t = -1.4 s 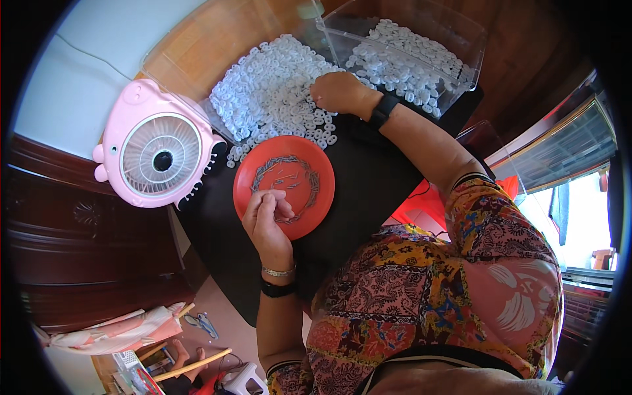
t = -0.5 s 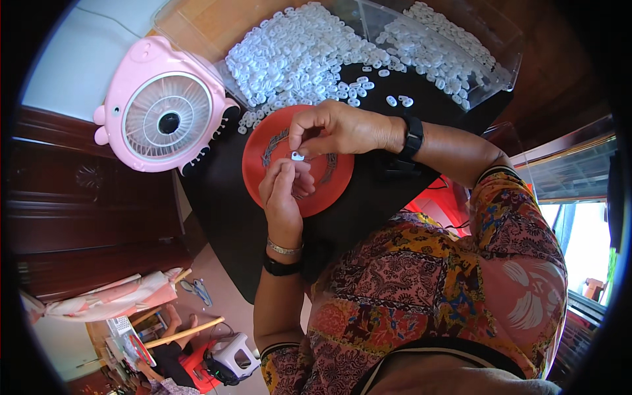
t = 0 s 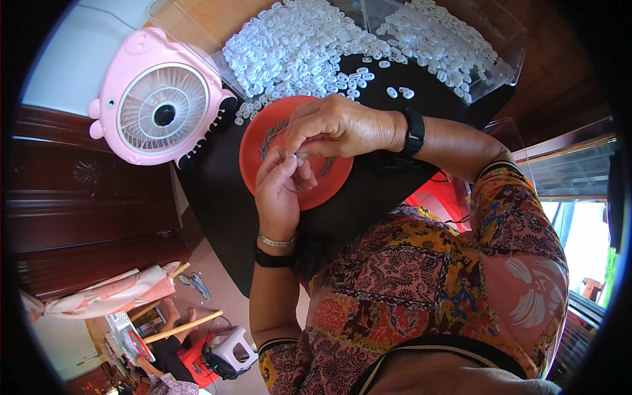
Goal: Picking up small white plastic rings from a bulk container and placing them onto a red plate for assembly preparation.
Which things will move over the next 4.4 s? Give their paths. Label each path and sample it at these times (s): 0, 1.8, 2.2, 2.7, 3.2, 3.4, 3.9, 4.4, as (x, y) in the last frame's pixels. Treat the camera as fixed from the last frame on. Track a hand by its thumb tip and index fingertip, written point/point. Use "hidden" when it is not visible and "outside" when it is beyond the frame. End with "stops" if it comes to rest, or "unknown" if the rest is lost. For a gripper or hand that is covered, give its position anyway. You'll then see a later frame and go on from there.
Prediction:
white oval plastic ring: (292, 156) (271, 156) (288, 157) (293, 156) (294, 155) (294, 154) (297, 156) (282, 155)
left hand: (285, 156)/(300, 163) (270, 157)/(279, 162) (286, 158)/(294, 164) (291, 157)/(297, 164) (292, 156)/(298, 165) (293, 157)/(298, 166) (296, 157)/(298, 171) (280, 156)/(289, 163)
right hand: (305, 156)/(297, 152) (310, 158)/(307, 151) (297, 135)/(288, 130) (291, 141)/(295, 144) (291, 148)/(298, 150) (291, 149)/(298, 150) (292, 152)/(301, 152) (301, 98)/(305, 98)

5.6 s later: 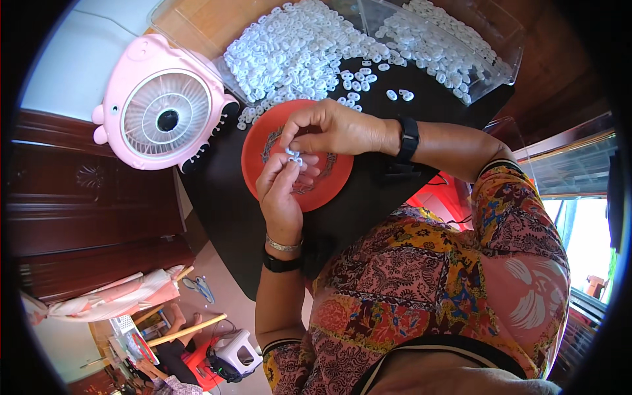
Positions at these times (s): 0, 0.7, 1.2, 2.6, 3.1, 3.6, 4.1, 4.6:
right hand: (294, 149)/(286, 146) (295, 145)/(289, 144) (293, 148)/(287, 145) (304, 175)/(291, 157) (304, 178)/(299, 163) (314, 101)/(309, 87) (335, 58)/(333, 53) (345, 72)/(342, 69)

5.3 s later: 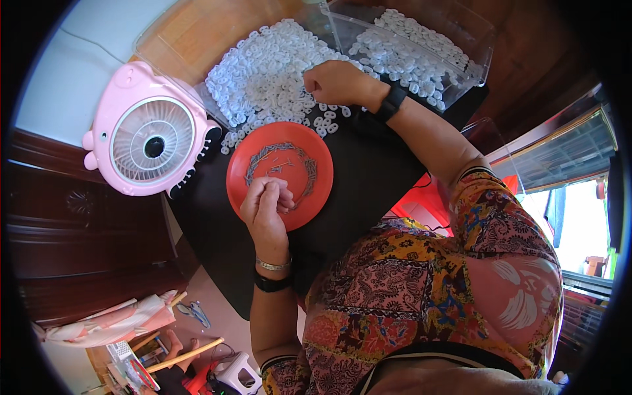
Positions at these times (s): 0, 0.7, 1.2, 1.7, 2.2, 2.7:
white oval plastic ring: hidden (272, 176) (260, 178) (256, 175) (209, 180) (215, 169)
left hand: (270, 182)/(283, 184) (275, 179)/(284, 187) (258, 180)/(268, 183) (254, 179)/(263, 179) (207, 183)/(218, 179) (214, 173)/(224, 170)
right hand: (319, 96)/(317, 92) (281, 177)/(279, 174) (294, 159)/(290, 153) (296, 162)/(296, 154) (278, 189)/(265, 181) (289, 181)/(283, 180)

